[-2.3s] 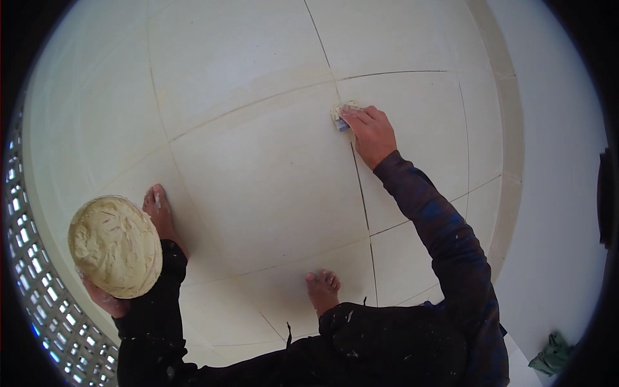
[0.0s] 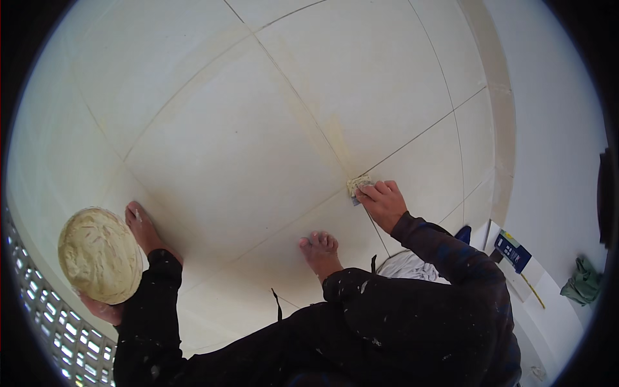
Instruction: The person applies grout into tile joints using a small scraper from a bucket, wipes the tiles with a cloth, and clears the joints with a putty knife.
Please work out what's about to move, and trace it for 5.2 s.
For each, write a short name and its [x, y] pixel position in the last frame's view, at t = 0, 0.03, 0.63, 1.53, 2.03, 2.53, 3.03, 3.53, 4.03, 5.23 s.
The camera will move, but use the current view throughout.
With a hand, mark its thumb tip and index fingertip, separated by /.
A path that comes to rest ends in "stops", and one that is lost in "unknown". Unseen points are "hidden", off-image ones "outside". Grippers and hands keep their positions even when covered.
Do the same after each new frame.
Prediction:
round tub of cream grout: [101, 255] [100, 256] [95, 258] [94, 255] [90, 248] [92, 238] [94, 237] [92, 227] [105, 220] [423, 252]
small blue-grey scraper: [359, 189] [359, 189] [347, 181] [348, 175] [353, 153] [345, 136] [361, 179] [358, 183] [397, 141] [432, 263]
light grey shirt with orange trim: [411, 268] [411, 268] [411, 268] [411, 268] [411, 268] [411, 268] [411, 268] [411, 268] [411, 268] [397, 288]
left hand: [135, 205]/[138, 202] [136, 203]/[138, 202] [135, 202]/[134, 197] [128, 207]/[132, 201] [126, 202]/[134, 200] [130, 197]/[137, 194] [130, 195]/[136, 190] [128, 194]/[132, 186] [107, 260]/[95, 227] [437, 223]/[438, 209]
right hand: [365, 198]/[357, 188] [368, 201]/[360, 192] [358, 190]/[348, 183] [357, 182]/[344, 170] [372, 166]/[360, 152] [367, 148]/[357, 133] [370, 182]/[359, 172] [370, 193]/[366, 176] [404, 156]/[403, 145] [385, 292]/[390, 293]

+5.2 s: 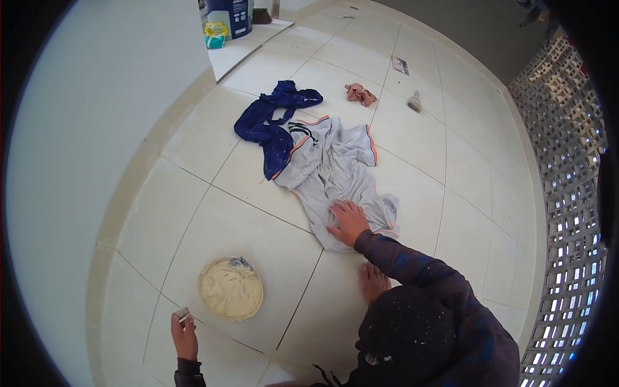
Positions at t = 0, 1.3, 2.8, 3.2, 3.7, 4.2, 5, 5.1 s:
light grey shirt with orange trim: [334, 179] [415, 59] [375, 54] [375, 54] hidden hidden hidden hidden
dark blue cloth: [272, 121] [263, 127] [300, 46] [295, 47] [292, 41] [289, 53] stops
grout-stained metal putty knife: [346, 16] [346, 16] [356, 17] [336, 17] [306, 27] [296, 51] [290, 74] [290, 74]
left hand: [188, 316]/[185, 310] [273, 120]/[265, 116] [326, 53]/[316, 45] [314, 41]/[306, 41] [291, 58]/[290, 61] [292, 79]/[288, 80] [295, 81]/[290, 91] [292, 82]/[289, 93]
right hand: [328, 224]/[330, 210] [435, 38]/[436, 42] [362, 17]/[361, 15] [343, 20]/[339, 24] [314, 22]/[313, 30] [304, 42]/[303, 54] [304, 65]/[288, 63] [305, 65]/[289, 63]

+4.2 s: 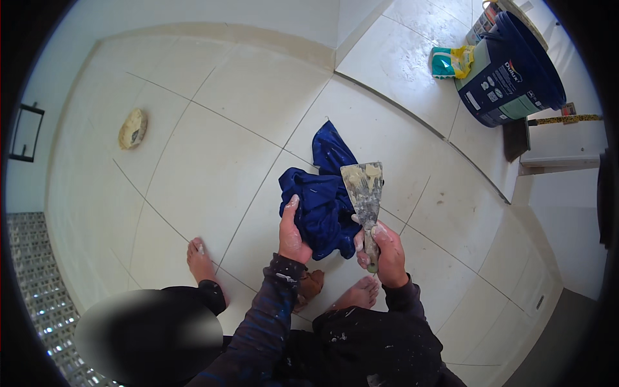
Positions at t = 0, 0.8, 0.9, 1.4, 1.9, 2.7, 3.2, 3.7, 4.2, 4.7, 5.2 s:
dark blue cloth: [323, 198] [316, 193] [315, 193] [312, 186] [314, 183] [319, 181] [308, 185] [319, 184] [328, 173] [309, 170] [309, 170]
grout-stained metal putty knife: [367, 208] [314, 193] [313, 193] [309, 205] [308, 205] [313, 199] [332, 192] [351, 182] [409, 140] [340, 49] [231, 97]
left hand: [293, 197]/[309, 189] [286, 202]/[291, 190] [286, 196]/[287, 190] [279, 187]/[280, 188] [280, 189]/[280, 191] [277, 186]/[281, 187] [280, 176]/[280, 179] [296, 184]/[293, 191] [315, 179]/[312, 172] [227, 102]/[235, 104] [165, 137]/[164, 133]
right hand: [376, 226]/[354, 221] [325, 220]/[329, 192] [325, 220]/[328, 193] [333, 230]/[326, 207] [332, 231]/[326, 209] [329, 227]/[331, 205] [336, 222]/[344, 202] [353, 208]/[342, 201] [383, 137]/[377, 144] [221, 47]/[231, 49] [222, 96]/[224, 91]

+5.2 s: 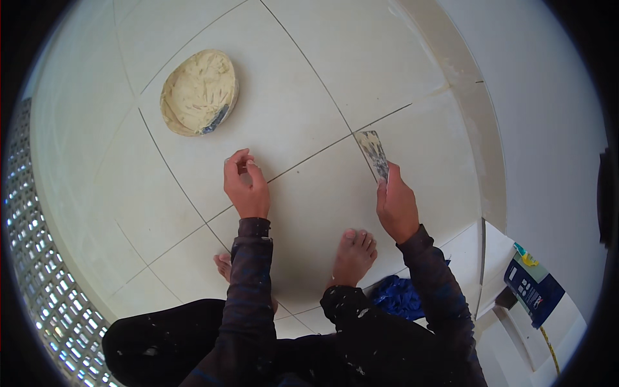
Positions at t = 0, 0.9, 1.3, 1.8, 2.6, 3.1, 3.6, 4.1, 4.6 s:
grout-stained metal putty knife: [376, 160] [359, 132] [358, 129] [352, 120] [301, 35] [293, 25] [356, 113] [379, 182] [388, 204]
left hand: [247, 162]/[246, 151] [244, 162]/[241, 155] [244, 161]/[242, 153] [247, 160]/[244, 152] [250, 161]/[247, 153] [221, 165]/[213, 158] [194, 172]/[184, 166] [195, 169]/[186, 163] [190, 169]/[179, 164]
right hand: [382, 183]/[384, 166] [360, 152]/[364, 140] [359, 150]/[364, 140] [359, 150]/[364, 139] [310, 57]/[316, 49] [305, 50]/[310, 39] [361, 147]/[368, 133] [376, 199]/[383, 186] [387, 227]/[393, 218]

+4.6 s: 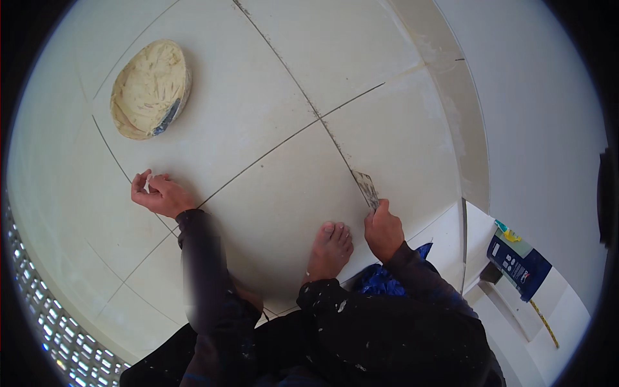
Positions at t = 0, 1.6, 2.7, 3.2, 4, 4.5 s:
dark blue cloth: [385, 279] [385, 279] [357, 269] [319, 204] outside outside
grout-stained metal putty knife: [368, 192] [368, 204] [274, 105] [113, 125] [123, 158] [61, 129]
left hand: [151, 178]/[138, 174] [161, 162]/[152, 154] [262, 152]/[253, 139] [131, 125]/[127, 129] [152, 141]/[146, 148] [85, 110]/[84, 117]
right hand: [369, 216]/[375, 206] [368, 223]/[371, 216] [317, 223]/[326, 218] [352, 182]/[361, 148] [238, 31]/outside [168, 70]/[149, 66]

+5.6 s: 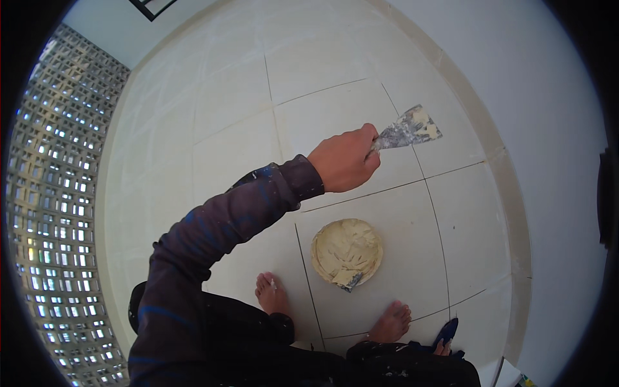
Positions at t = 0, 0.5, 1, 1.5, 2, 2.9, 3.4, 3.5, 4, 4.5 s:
round tub of cream grout: [346, 253] [346, 253] [340, 246] [345, 249] [259, 161] stops
grout-stained metal putty knife: [399, 134] [254, 184] [261, 172] [239, 137] [304, 92] [278, 95] [279, 97] [277, 93] stops
left hand: [373, 155]/[366, 143] [247, 211]/[245, 205] [255, 197]/[255, 190] [241, 161]/[234, 148] [311, 127]/[300, 106] [235, 127]/[232, 127] stops
right hand: [437, 340]/[446, 331] [404, 309]/[401, 303] [381, 256]/[387, 249] [339, 298]/[355, 284] [298, 107]/[298, 116] [275, 111]/[283, 106] [275, 112]/[283, 106] [274, 109]/[281, 102] [274, 108]/[280, 102] [267, 100]/[275, 96]

